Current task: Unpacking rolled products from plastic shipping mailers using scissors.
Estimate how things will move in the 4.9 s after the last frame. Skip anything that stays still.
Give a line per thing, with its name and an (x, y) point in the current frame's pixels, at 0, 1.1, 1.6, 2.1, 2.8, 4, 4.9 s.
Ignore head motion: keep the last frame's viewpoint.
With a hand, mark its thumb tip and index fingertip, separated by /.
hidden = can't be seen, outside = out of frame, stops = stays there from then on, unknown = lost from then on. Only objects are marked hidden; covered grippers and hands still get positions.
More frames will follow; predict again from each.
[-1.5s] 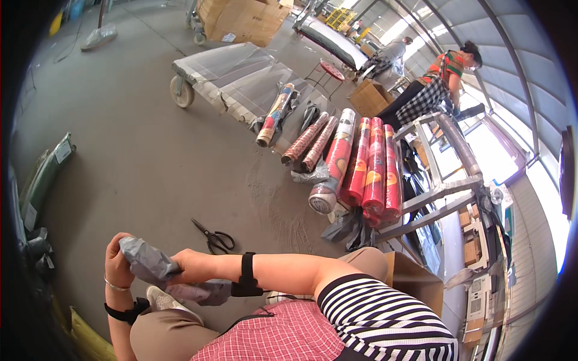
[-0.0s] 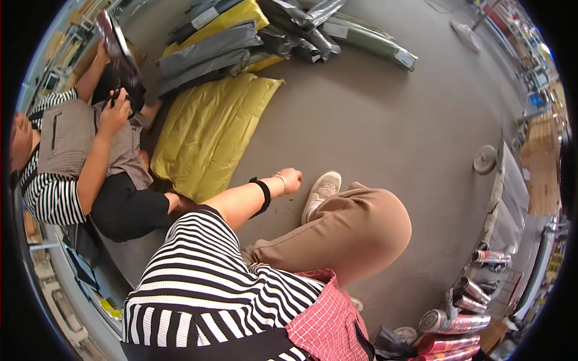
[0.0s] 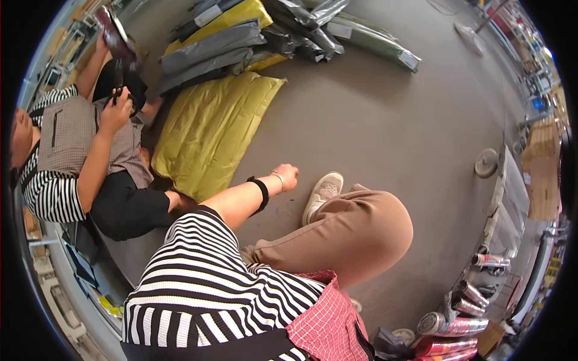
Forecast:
black scissors: (391, 232) (391, 232) (391, 232) (391, 232) (387, 234) (369, 204) (404, 212)
dark gray plastic mailer: hidden (245, 58) (267, 42) (340, 116) (371, 145) (355, 158) (370, 171)
left hand: (292, 178)/(294, 174) (274, 84)/(268, 66) (277, 48)/(276, 49) (364, 158)/(364, 156) (363, 146)/(374, 147) (359, 158)/(342, 147) (356, 124)/(352, 124)
right hand: (396, 343)/(395, 341) (390, 249)/(388, 249) (387, 257)/(385, 257) (381, 254)/(379, 254) (375, 247)/(385, 247) (355, 208)/(363, 215) (391, 219)/(393, 222)

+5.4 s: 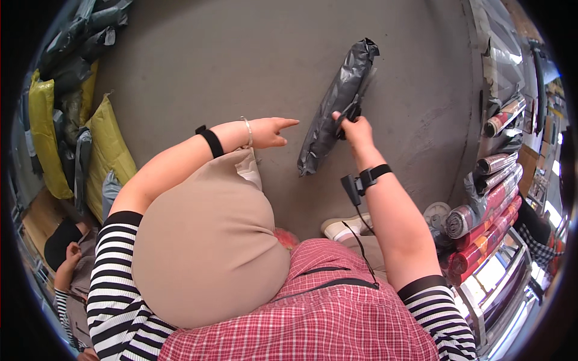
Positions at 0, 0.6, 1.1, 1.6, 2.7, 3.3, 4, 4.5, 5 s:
black scissors: (353, 108) (336, 110) (329, 111) (327, 110) (316, 176) (374, 39) (334, 153) stops
dark gray plastic mailer: (337, 106) (319, 99) (311, 101) (309, 100) (302, 81) (296, 109) (302, 102) (309, 94) (307, 80)
left hand: (282, 141)/(296, 121) (284, 149)/(289, 130) (283, 151)/(282, 144) (280, 148)/(278, 149) (295, 137)/(289, 138) (275, 174)/(272, 170) (286, 152)/(281, 157) (278, 124)/(276, 133) (286, 135)/(282, 143)
right hand: (337, 112)/(348, 121) (315, 122)/(326, 121) (312, 124)/(322, 122) (309, 124)/(320, 120) (316, 178)/(316, 192) (380, 11)/(362, 30) (308, 158)/(319, 156) (337, 135)/(337, 140) (300, 135)/(319, 116)

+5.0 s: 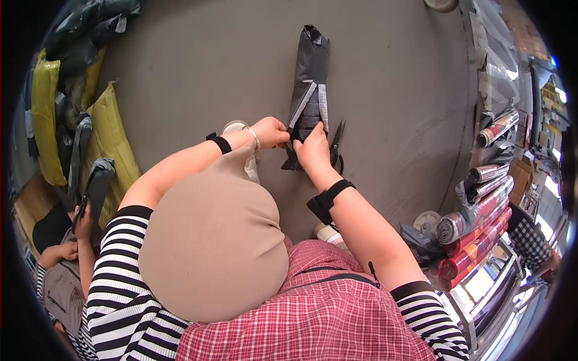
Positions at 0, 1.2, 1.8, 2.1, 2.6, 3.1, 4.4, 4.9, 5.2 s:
dark gray plastic mailer: (310, 86) (498, 237) (476, 268) (477, 279) (488, 284) (471, 274) (441, 131) outside (334, 9)
dark wrapped roll: (309, 115) hidden hidden hidden hidden hidden (430, 288) (407, 290) (454, 282)
left hand: (286, 137)/(282, 144) (424, 336)/(468, 338) (452, 341)/(451, 344) (463, 319)/(475, 324) (439, 298)/(484, 292) (446, 259)/(481, 230) (506, 158)/(529, 159) outside outside
right hand: (300, 138)/(319, 121) (481, 284)/(488, 272) (468, 287)/(472, 280) (474, 281)/(482, 272) (463, 286)/(476, 274) (458, 286)/(467, 284) (412, 308)/(409, 287) (395, 316)/(405, 294) (419, 308)/(424, 286)

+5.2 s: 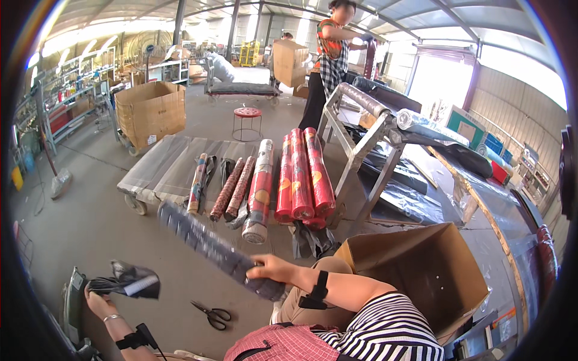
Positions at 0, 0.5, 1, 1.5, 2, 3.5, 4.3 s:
dark gray plastic mailer: (128, 282) (141, 288) (175, 296) (313, 211) (395, 317) hidden hidden
dark wrapped roll: (219, 251) (375, 69) hidden hidden hidden hidden hidden
left hand: (93, 289)/(90, 282) (106, 281)/(102, 275) (165, 275)/(170, 268) (166, 277)/(167, 262) (106, 289)/(112, 288) unknown
right hand: (249, 274)/(242, 269) (367, 90)/(355, 94) (190, 310)/(180, 288) (330, 211)/(324, 204) (407, 269)/(409, 273) (219, 302)/(220, 303) (225, 312)/(227, 313)

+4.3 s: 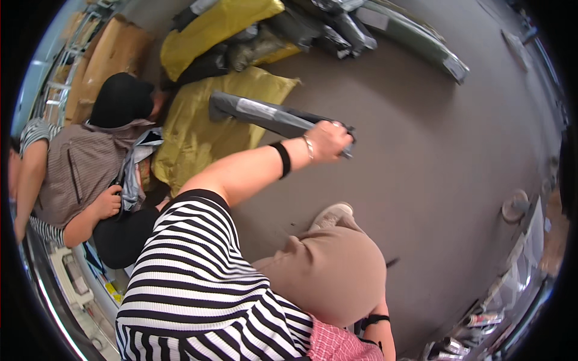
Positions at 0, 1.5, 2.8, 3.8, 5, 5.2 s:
black scissors: (392, 264) (401, 257) (409, 263) (391, 253) (371, 277) (370, 275)
light gray plastic mailer: (273, 117) (404, 237) (399, 243) (408, 230) stops
left hand: (339, 154)/(343, 143) (373, 254)/(371, 233) (378, 237)/(373, 237) (362, 245)/(369, 238) (360, 236)/(358, 234) (361, 236)/(359, 234)
right hand: (365, 280)/(363, 278) (393, 251)/(390, 252) (391, 260)/(393, 260) (369, 250)/(374, 248) (362, 272)/(342, 280) (360, 269)/(340, 278)

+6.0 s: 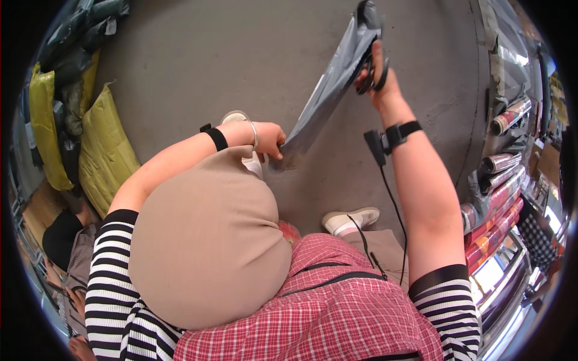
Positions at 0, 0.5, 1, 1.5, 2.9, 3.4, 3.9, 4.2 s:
black scissors: (373, 65) (360, 125) (341, 144) stops
light gray plastic mailer: (328, 88) (329, 78) (333, 79) (316, 74) (311, 33) outside (284, 2) (338, 44)
red-brown patterned roll: hidden hidden hidden (329, 81) (419, 100) (486, 176) (512, 182) (527, 210)
left hand: (280, 156)/(277, 153) (293, 137)/(284, 133) (295, 127)/(292, 130) (284, 109)/(283, 116) (230, 74)/(233, 73) (211, 47)/(213, 47) (229, 55)/(221, 60) (282, 88)/(304, 79)
right hand: (376, 43)/(365, 67) (350, 119)/(358, 134) (307, 132)/(309, 141) (340, 123)/(341, 134) (391, 120)/(385, 119) (448, 241)/(457, 227) (489, 176)/(496, 175) (414, 165)/(455, 119)

